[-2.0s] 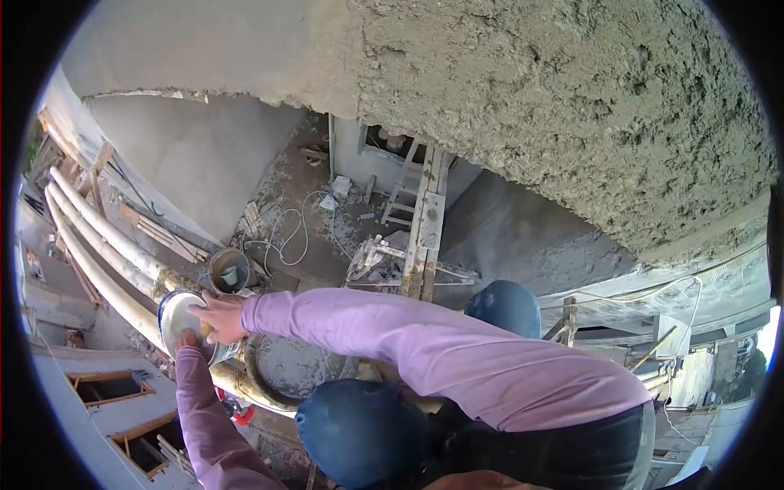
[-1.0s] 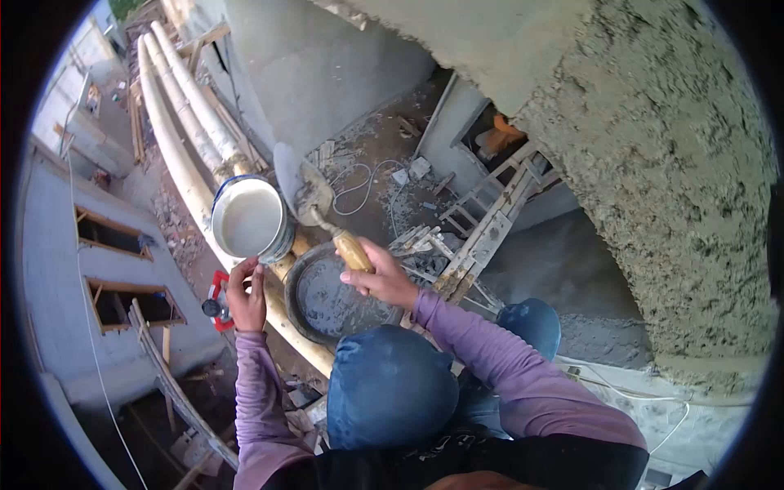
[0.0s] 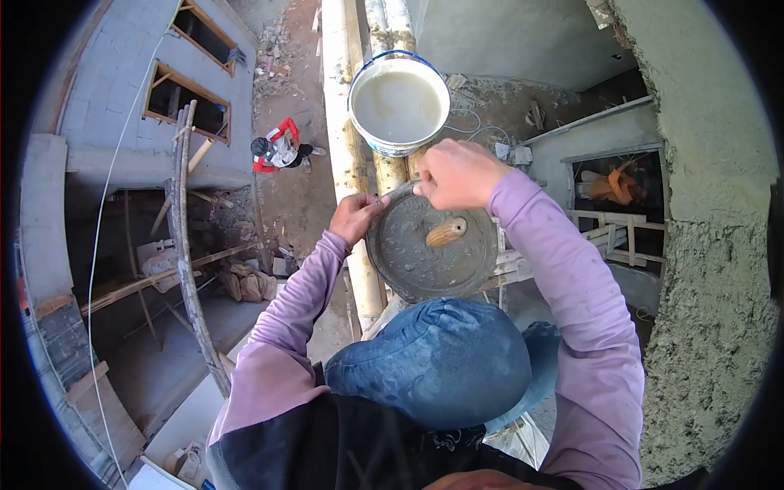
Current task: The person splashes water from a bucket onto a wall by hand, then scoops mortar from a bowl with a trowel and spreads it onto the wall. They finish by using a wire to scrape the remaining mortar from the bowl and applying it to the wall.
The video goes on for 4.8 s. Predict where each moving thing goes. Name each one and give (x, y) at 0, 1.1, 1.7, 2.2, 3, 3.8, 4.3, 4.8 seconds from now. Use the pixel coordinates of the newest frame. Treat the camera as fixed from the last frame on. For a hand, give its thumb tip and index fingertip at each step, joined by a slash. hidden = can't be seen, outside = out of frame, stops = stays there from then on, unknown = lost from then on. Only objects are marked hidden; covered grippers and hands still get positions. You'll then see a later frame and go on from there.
white plastic bucket with blue label and handle: (398, 107) (398, 107) (398, 107) (398, 107) (615, 249) (633, 386) (644, 435) (620, 458)
left hand: (386, 199)/(378, 213) (367, 239)/(348, 215) (343, 149)/(333, 145) (372, 113)/(379, 107) (604, 245)/(597, 238) (629, 399)/(638, 359) (639, 458)/(648, 430) (614, 475)/(625, 451)
right hand: (430, 186)/(434, 181) (395, 92)/(402, 93) (442, 190)/(435, 191) (591, 311)/(593, 304) (624, 412)/(625, 402) unknown

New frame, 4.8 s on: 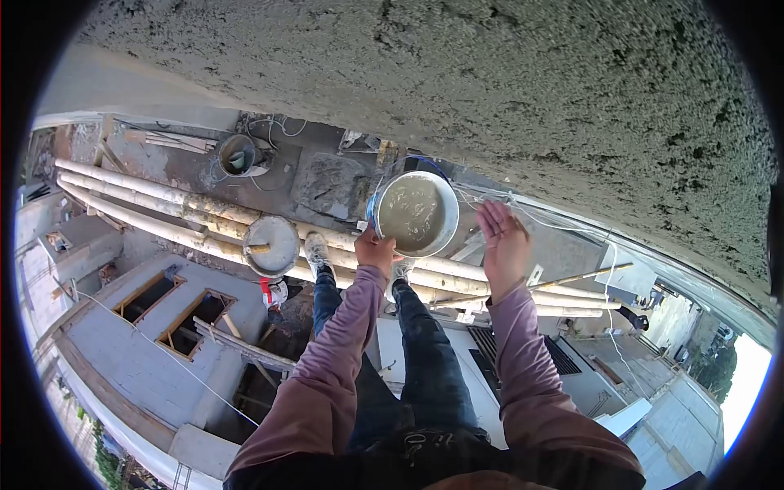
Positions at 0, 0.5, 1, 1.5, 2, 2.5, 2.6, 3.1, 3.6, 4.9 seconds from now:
white plastic bucket with blue label and handle: (414, 213) (472, 230) (491, 236) (474, 233) (437, 221) (382, 209) (365, 212) (320, 200) (282, 204) (281, 208)
left hand: (391, 240)/(387, 217) (448, 254)/(446, 241) (471, 256)/(469, 243) (460, 253)/(456, 235) (419, 250)/(413, 232) (365, 243)/(356, 222) (353, 241)/(344, 222) (306, 235)/(291, 219) (268, 238)/(260, 222) (266, 240)/(263, 223)
right hand: (511, 210)/(496, 202) (589, 215)/(570, 200) (571, 220)/(562, 209) (523, 206)/(509, 200) (445, 207)/(434, 202) (385, 191)/(377, 192) (365, 163)/(353, 166) (322, 183)/(314, 183) (292, 195)/(294, 195) (301, 200)/(295, 200)

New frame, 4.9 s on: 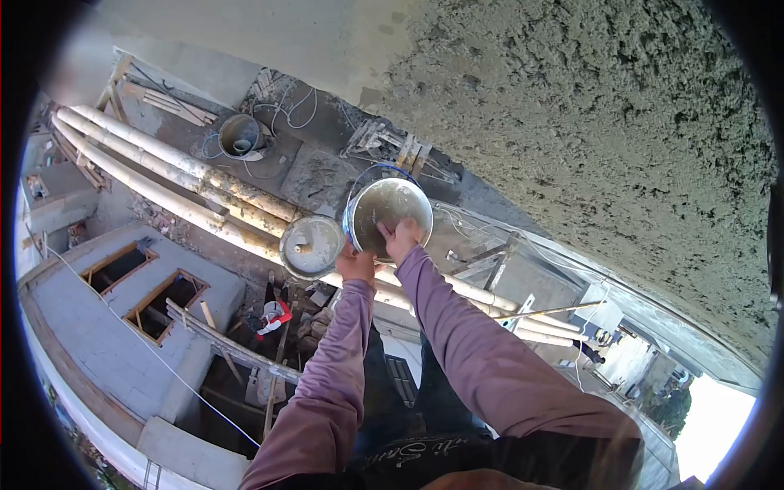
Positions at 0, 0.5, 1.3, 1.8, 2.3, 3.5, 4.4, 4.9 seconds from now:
white plastic bucket with blue label and handle: (390, 219) (421, 227) (507, 261) (530, 274) (533, 271) (450, 234) (328, 210) (237, 216)
left hand: (371, 249)/(365, 230) (405, 259)/(400, 241) (497, 282)/(496, 269) (522, 291)/(521, 281) (526, 284)/(522, 273) (435, 257)/(424, 237) (318, 244)/(315, 233) (244, 237)/(244, 234)
right hand: (403, 215)/(393, 211) (466, 224)/(454, 219) (516, 256)/(509, 251) (547, 282)/(541, 278) (593, 283)/(585, 274) (471, 224)/(459, 221) (403, 223)/(401, 216) (289, 249)/(286, 243)

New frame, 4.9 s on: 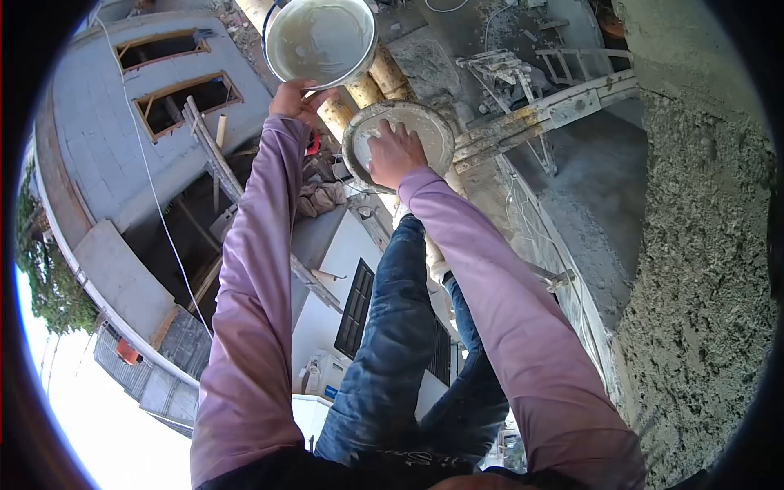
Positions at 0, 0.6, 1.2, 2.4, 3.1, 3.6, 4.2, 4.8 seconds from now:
white plastic bucket with blue label and handle: (321, 40) (315, 62) hidden (353, 88) (337, 65) stops
steel trowel with wooden handle: (411, 143) (449, 142) (524, 146) (566, 241) (564, 212) (478, 184) (436, 194) (466, 179)
round grey mortar bowl: (398, 146) (398, 146) (398, 146) (398, 146) (398, 146) (414, 176) (418, 175) (422, 176)
left hand: (312, 75)/(315, 71) (325, 107)/(330, 107) (394, 116)/(388, 105) (403, 153)/(410, 151) (390, 203)/(399, 212) (358, 182)/(364, 169) (364, 177)/(363, 165) (369, 179)/(368, 167)
right hand: (373, 140)/(374, 127) (475, 194)/(477, 186) (520, 179)/(533, 170) (562, 266)/(566, 255) (562, 239)/(566, 229) (500, 217)/(504, 205) (466, 217)/(466, 209) (485, 208)/(493, 198)

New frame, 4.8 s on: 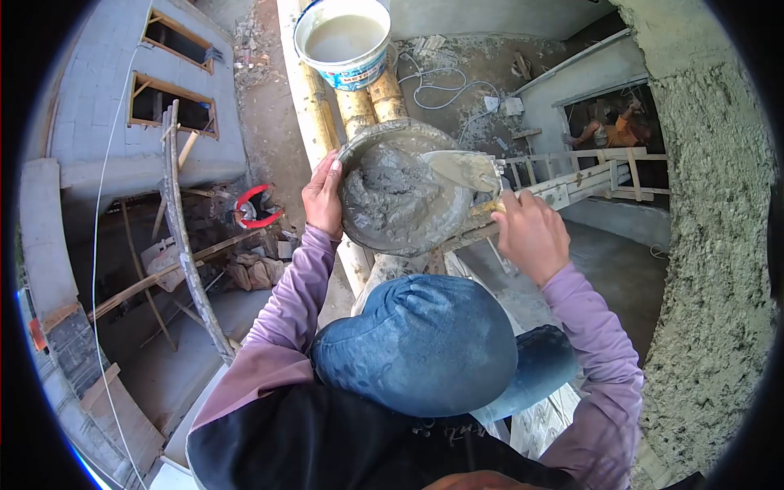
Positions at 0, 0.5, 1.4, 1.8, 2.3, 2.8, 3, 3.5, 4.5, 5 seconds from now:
steel trowel with wooden handle: (472, 179) (424, 209) (435, 196) (424, 220) (452, 187) (445, 201) (449, 186) (477, 181) (417, 191) (417, 225)
round grey mortar bowl: (403, 187) (412, 184) (426, 189) (417, 185) (408, 184) (406, 186) (415, 190) (402, 186) (401, 187) (413, 188)
left hand: (335, 165)/(338, 154) (339, 162)/(341, 152) (352, 157)/(356, 146) (358, 162)/(358, 146) (341, 164)/(343, 149) (336, 164)/(339, 149) (350, 171)/(352, 154) (343, 168)/(343, 152) (343, 167)/(343, 150) (355, 165)/(358, 148)
right hand: (499, 214)/(509, 202) (459, 246)/(461, 219) (449, 232)/(462, 219) (449, 242)/(457, 237) (475, 227)/(483, 204) (484, 242)/(493, 217) (468, 216)/(480, 199) (500, 226)/(512, 211) (443, 222)/(452, 204) (431, 244)/(438, 240)

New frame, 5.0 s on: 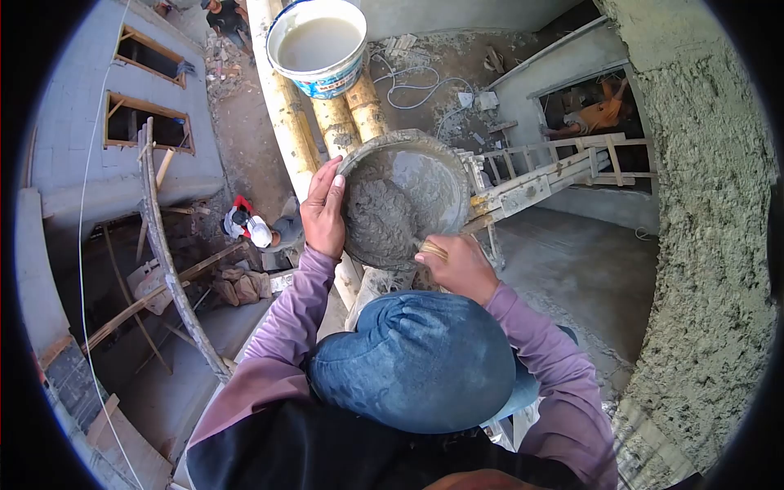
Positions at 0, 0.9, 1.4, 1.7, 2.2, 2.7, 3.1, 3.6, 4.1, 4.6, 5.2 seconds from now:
steel trowel with wooden handle: (408, 236) (456, 219) (407, 236) (444, 200) (417, 225) (565, 203) (696, 123) (567, 147) (630, 92) (689, 122) (404, 216)
round grey mortar bowl: (402, 200) (398, 200) (396, 199) (398, 199) (385, 198) (383, 198) (384, 198) (385, 197) (384, 197) (387, 196) (393, 197)
left hand: (340, 179)/(341, 160) (329, 176)/(334, 157) (330, 181)/(331, 163) (334, 182)/(336, 163) (318, 180)/(320, 165) (307, 177)/(313, 162) (308, 175)/(313, 162) (308, 177)/(320, 165) (306, 177)/(318, 163) (312, 177)/(321, 161) (329, 178)/(332, 161)
right hand: (423, 255)/(430, 249) (480, 250)/(491, 228) (443, 264)/(450, 253) (468, 233)/(477, 228) (450, 258)/(455, 247) (598, 264)/(614, 253) (715, 156)/(707, 170) (595, 193)/(602, 185) (617, 116)/(625, 121) (667, 175)/(682, 170) (424, 242)/(435, 237)

